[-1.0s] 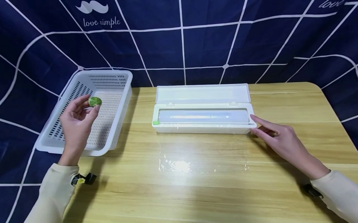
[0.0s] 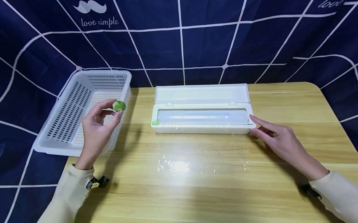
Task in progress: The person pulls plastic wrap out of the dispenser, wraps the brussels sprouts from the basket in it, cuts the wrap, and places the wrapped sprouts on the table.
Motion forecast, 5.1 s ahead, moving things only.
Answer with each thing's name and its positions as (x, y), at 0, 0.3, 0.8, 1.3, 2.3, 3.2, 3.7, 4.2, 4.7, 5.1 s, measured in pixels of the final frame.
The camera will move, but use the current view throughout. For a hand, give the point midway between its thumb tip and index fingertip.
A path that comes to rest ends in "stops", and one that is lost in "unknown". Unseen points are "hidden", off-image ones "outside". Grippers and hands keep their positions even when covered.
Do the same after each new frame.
green brussels sprout: (119, 106) (132, 109) (149, 118) (169, 132) (186, 147) (200, 158) stops
left hand: (122, 107) (133, 109) (152, 121) (173, 135) (191, 151) (205, 161) (206, 161) (205, 161) (199, 162) (190, 164)
right hand: (260, 125) (260, 125) (260, 125) (260, 125) (260, 125) (259, 125) (259, 125) (259, 125) (260, 126) (263, 132)

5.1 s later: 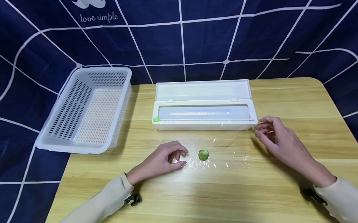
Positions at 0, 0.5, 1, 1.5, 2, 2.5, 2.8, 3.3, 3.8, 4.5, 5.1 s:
left hand: (192, 161) (179, 164) (173, 169) (169, 172) (169, 170) (167, 169) (169, 168) (166, 166) (165, 165) (166, 157) (167, 153)
right hand: (264, 128) (258, 145) (251, 165) (252, 169) (251, 167) (252, 167) (252, 165) (254, 163) (254, 161) (253, 155) (250, 149)

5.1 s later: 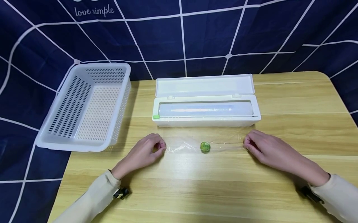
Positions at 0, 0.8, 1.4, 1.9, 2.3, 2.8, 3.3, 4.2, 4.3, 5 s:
green brussels sprout: (205, 147) (205, 147) (205, 147) (205, 147) (204, 148) (205, 146) (205, 143) (205, 141) stops
left hand: (168, 150) (168, 150) (195, 151) (207, 150) (209, 150) (210, 147) (211, 144) (211, 140) stops
right hand: (253, 147) (250, 143) (221, 150) (212, 151) (210, 151) (211, 148) (210, 144) (211, 141) (211, 140) (209, 139)

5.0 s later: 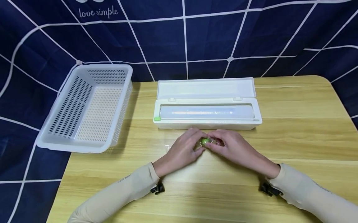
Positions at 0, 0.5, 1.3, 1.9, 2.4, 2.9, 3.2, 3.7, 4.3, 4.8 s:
sheet of clear plastic wrap: (205, 142) (206, 141) (205, 139) (201, 138) (196, 139) (175, 145) stops
left hand: (212, 143) (211, 141) (210, 136) (203, 135) (164, 116) (168, 118) (171, 116) stops
right hand: (210, 141) (211, 140) (213, 138) (212, 138) (212, 136) (208, 132) (202, 130) (197, 129) (183, 123) (170, 121)

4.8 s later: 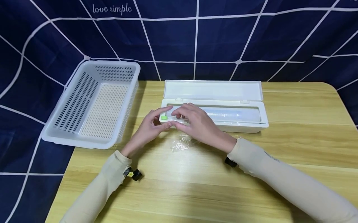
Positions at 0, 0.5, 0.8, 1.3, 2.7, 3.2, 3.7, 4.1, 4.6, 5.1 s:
green slide cutter of the wrap dispenser: (164, 117) (164, 117) (164, 117) (164, 117) (167, 117) (172, 118) (179, 119) (183, 119) (192, 118) (201, 119)
right hand: (177, 120) (171, 118) (169, 118) (168, 118) (174, 121) (179, 121) (186, 121) (189, 121) (199, 121) (210, 122)

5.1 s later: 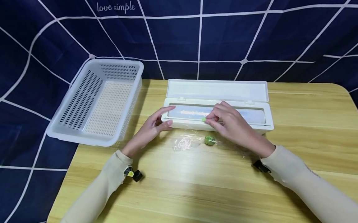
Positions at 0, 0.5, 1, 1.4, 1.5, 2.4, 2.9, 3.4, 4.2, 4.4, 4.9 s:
green slide cutter of the wrap dispenser: (204, 119) (212, 120) (220, 120) (230, 121) (233, 121) (255, 123) (261, 123) (268, 124) stops
left hand: (178, 114) (178, 114) (178, 114) (178, 114) (178, 114) (178, 114) (178, 114) (178, 114) (171, 115) (166, 120) (188, 142)
right hand: (213, 122) (220, 123) (229, 124) (239, 125) (242, 125) (266, 126) (273, 127) (279, 127) (279, 126) (266, 133) (226, 145)

